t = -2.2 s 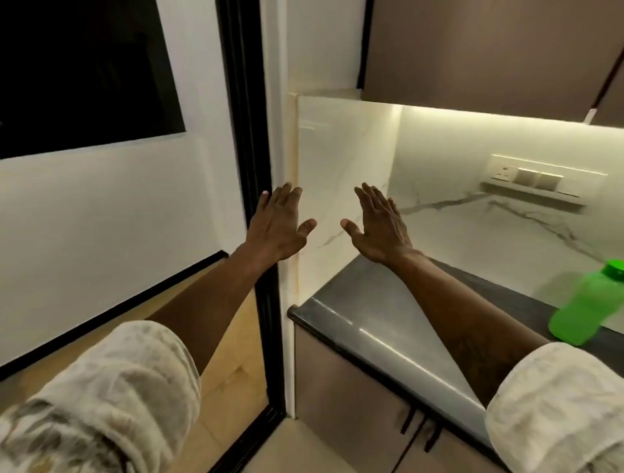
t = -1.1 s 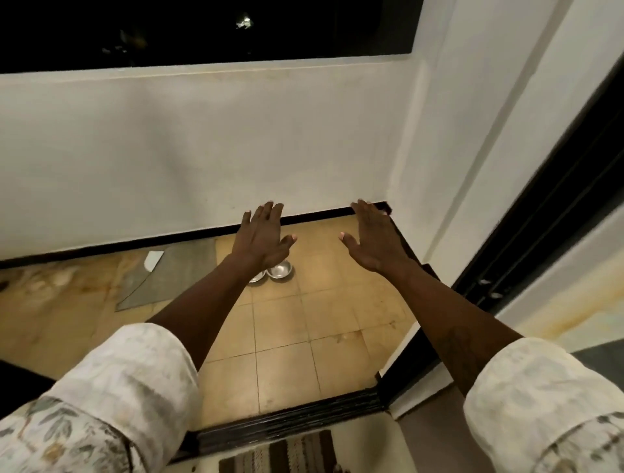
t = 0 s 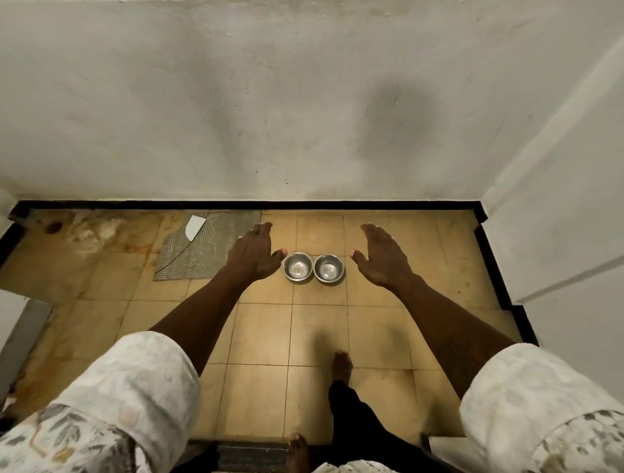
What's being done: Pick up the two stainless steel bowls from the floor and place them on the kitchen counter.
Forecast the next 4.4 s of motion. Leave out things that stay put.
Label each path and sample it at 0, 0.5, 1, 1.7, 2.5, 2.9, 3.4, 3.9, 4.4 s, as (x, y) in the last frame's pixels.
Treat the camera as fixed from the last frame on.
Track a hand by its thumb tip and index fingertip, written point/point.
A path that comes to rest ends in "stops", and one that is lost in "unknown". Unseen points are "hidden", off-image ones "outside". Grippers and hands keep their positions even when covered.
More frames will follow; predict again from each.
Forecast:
stainless steel bowl: (298, 267) (298, 267) (298, 267) (298, 267) (315, 232) (347, 249) (387, 342) outside outside
stainless steel bowl: (329, 269) (329, 269) (329, 269) (331, 265) (370, 245) (393, 290) (393, 433) outside outside
left hand: (286, 251)/(268, 224) (298, 232)/(280, 227) (299, 267)/(295, 273) (298, 275)/(294, 276) (309, 237)/(298, 229) (329, 251)/(333, 239) (359, 328)/(378, 318) outside outside
right hand: (353, 250)/(366, 225) (345, 236)/(354, 229) (342, 266)/(341, 270) (336, 276)/(337, 276) (379, 269)/(380, 267) (391, 324)/(391, 322) (361, 460)/(363, 458) outside outside

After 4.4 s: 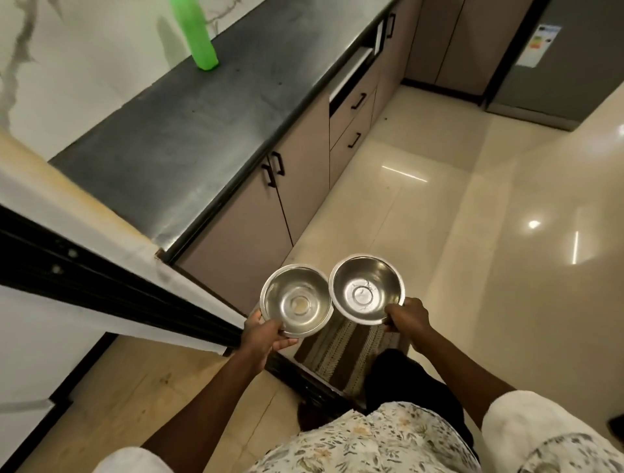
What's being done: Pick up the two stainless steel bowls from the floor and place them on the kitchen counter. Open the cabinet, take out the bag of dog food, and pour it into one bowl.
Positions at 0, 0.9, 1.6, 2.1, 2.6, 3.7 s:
stainless steel bowl: (296, 300) (329, 161) (267, 75) (242, 71) (226, 76) outside
stainless steel bowl: (367, 289) (370, 136) (298, 55) (266, 46) (255, 52) outside
left hand: (283, 329)/(270, 308) (326, 189)/(313, 186) (270, 116)/(258, 115) (248, 109)/(235, 115) (231, 114)/(219, 124) (198, 23)/(172, 16)
right hand: (390, 314)/(389, 313) (393, 150)/(391, 153) (315, 81)/(315, 84) (281, 69)/(280, 71) (272, 75)/(272, 78) (222, 20)/(216, 2)

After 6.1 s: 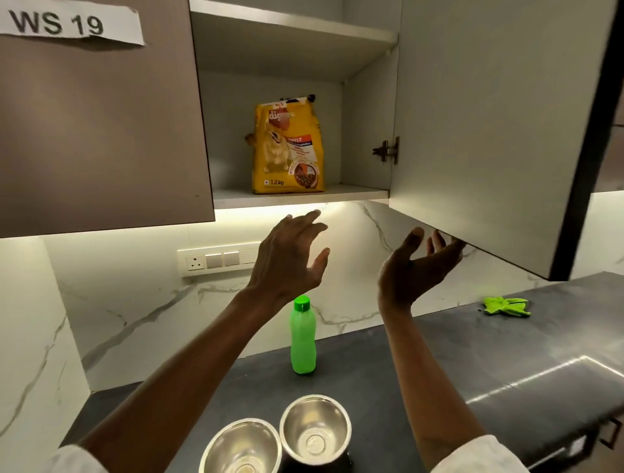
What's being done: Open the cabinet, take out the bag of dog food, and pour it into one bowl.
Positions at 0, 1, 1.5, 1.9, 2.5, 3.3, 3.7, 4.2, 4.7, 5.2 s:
stainless steel bowl: (242, 454) (242, 454) (242, 454) (242, 454) (242, 454) (242, 454) (228, 443) (226, 424) (229, 421) (235, 420)
brown cabinet door with pale inner face: (497, 122) (451, 121) (451, 121) (451, 121) (451, 121) hidden hidden hidden hidden hidden
yellow dog food bag: (288, 147) (290, 144) (295, 142) (327, 160) (339, 254) (293, 343) (282, 364) (273, 353) (268, 357) (271, 359)
left hand: (324, 255)/(318, 228) (290, 167)/(256, 159) (292, 177)/(270, 177) (321, 222)/(284, 190) (327, 308)/(307, 292) (223, 446)/(180, 459) outside/(211, 457) (206, 447)/(207, 429) (207, 442)/(207, 425) (213, 441)/(213, 425)
right hand: (421, 230)/(460, 233) (302, 170)/(323, 166) (292, 182)/(315, 178) (318, 228)/(337, 205) (355, 290)/(330, 274) (309, 356)/(306, 349) (307, 377)/(304, 364) (297, 363)/(295, 347) (292, 361)/(289, 343) (294, 359)/(291, 340)

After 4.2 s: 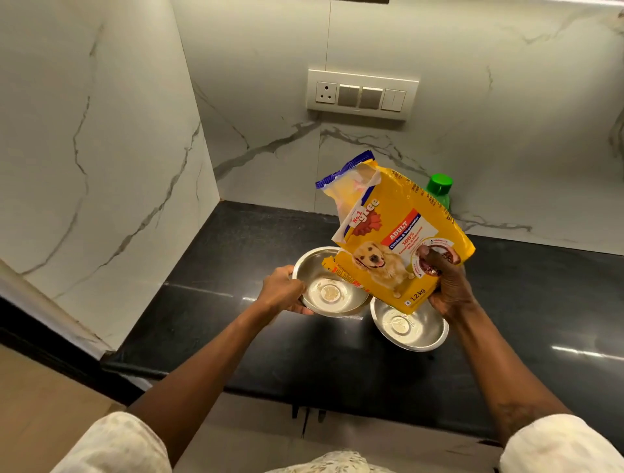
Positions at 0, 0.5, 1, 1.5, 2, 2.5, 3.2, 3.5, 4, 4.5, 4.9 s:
stainless steel bowl: (330, 283) (333, 281) (339, 283) (341, 284) (346, 287) (350, 287) (351, 290) (349, 290) stops
left hand: (305, 288)/(309, 274) (307, 285)/(309, 271) (312, 287)/(314, 273) (313, 290)/(314, 275) (314, 293)/(317, 280) (316, 293)/(322, 282) (317, 293)/(322, 283) (317, 293)/(321, 282) (315, 293)/(318, 282) stops
right hand: (418, 253)/(419, 234) (415, 250)/(416, 228) (419, 249)/(422, 226) (425, 241)/(427, 220) (425, 237)/(428, 215) (426, 238)/(427, 215) (427, 236)/(429, 214) (431, 233)/(434, 210) (430, 232)/(434, 208) (430, 228)/(432, 204) (433, 228)/(434, 203)

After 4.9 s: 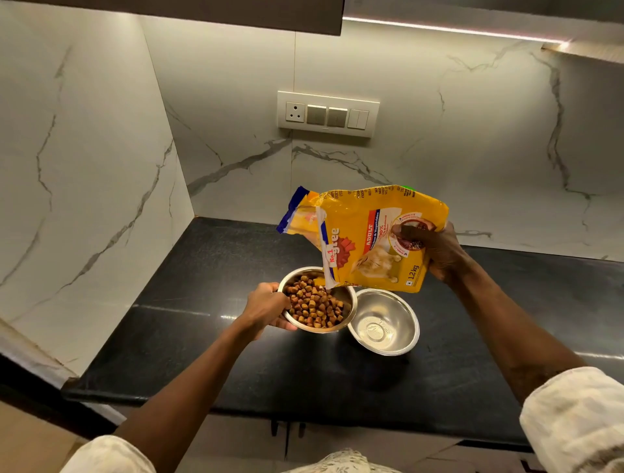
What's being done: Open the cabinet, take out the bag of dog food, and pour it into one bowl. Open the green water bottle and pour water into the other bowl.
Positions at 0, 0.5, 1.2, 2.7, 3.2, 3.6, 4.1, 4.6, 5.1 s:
stainless steel bowl: (318, 299) (310, 308) (301, 324) stops
yellow dog food bag: (371, 238) (375, 247) (379, 257) (485, 15) outside outside outside stops
left hand: (286, 306)/(289, 293) (279, 316)/(283, 303) (273, 333)/(275, 318) (411, 84)/(383, 46) outside outside (432, 24)/outside (394, 169)/(391, 134) (389, 212)/(373, 181)
right hand: (396, 234)/(397, 211) (394, 248)/(395, 226) (400, 266)/(399, 252) (482, 73)/(479, 62) outside outside outside (417, 160)/(431, 152) (388, 201)/(403, 194)

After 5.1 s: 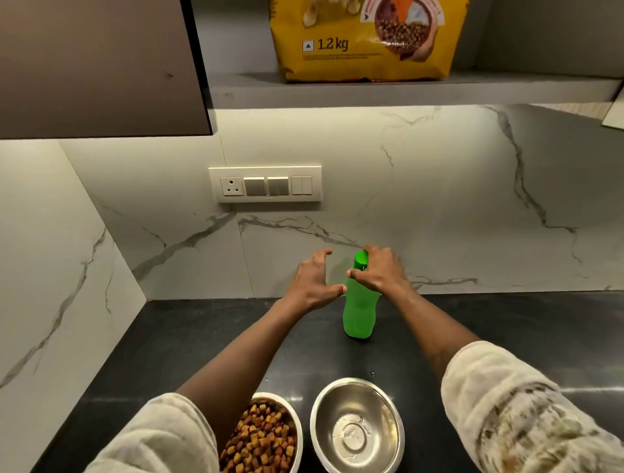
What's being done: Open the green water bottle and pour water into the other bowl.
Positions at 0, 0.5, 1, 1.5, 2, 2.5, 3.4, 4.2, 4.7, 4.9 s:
green water bottle: (360, 303) (332, 300) (303, 369) (278, 414) (277, 435) (280, 444) (274, 444) (272, 441) (270, 438) (268, 436)
green bottle cap: (362, 259) (353, 254) (347, 319) (322, 354) (333, 382) (354, 375) (391, 378) (397, 378) stops
left hand: (347, 289)/(326, 252) (359, 308)/(325, 268) (328, 377)/(315, 316) (312, 421)/(298, 335) (311, 447)/(302, 363) (307, 463)/(304, 377) outside/(293, 396) (292, 471)/(295, 394) (289, 472)/(294, 390) (288, 469)/(294, 388)
right hand: (347, 273)/(364, 260) (328, 264)/(347, 251) (347, 345)/(319, 303) (311, 379)/(293, 317) (327, 379)/(317, 343) (366, 389)/(344, 384) (398, 396)/(378, 370) (402, 395)/(384, 367) stops

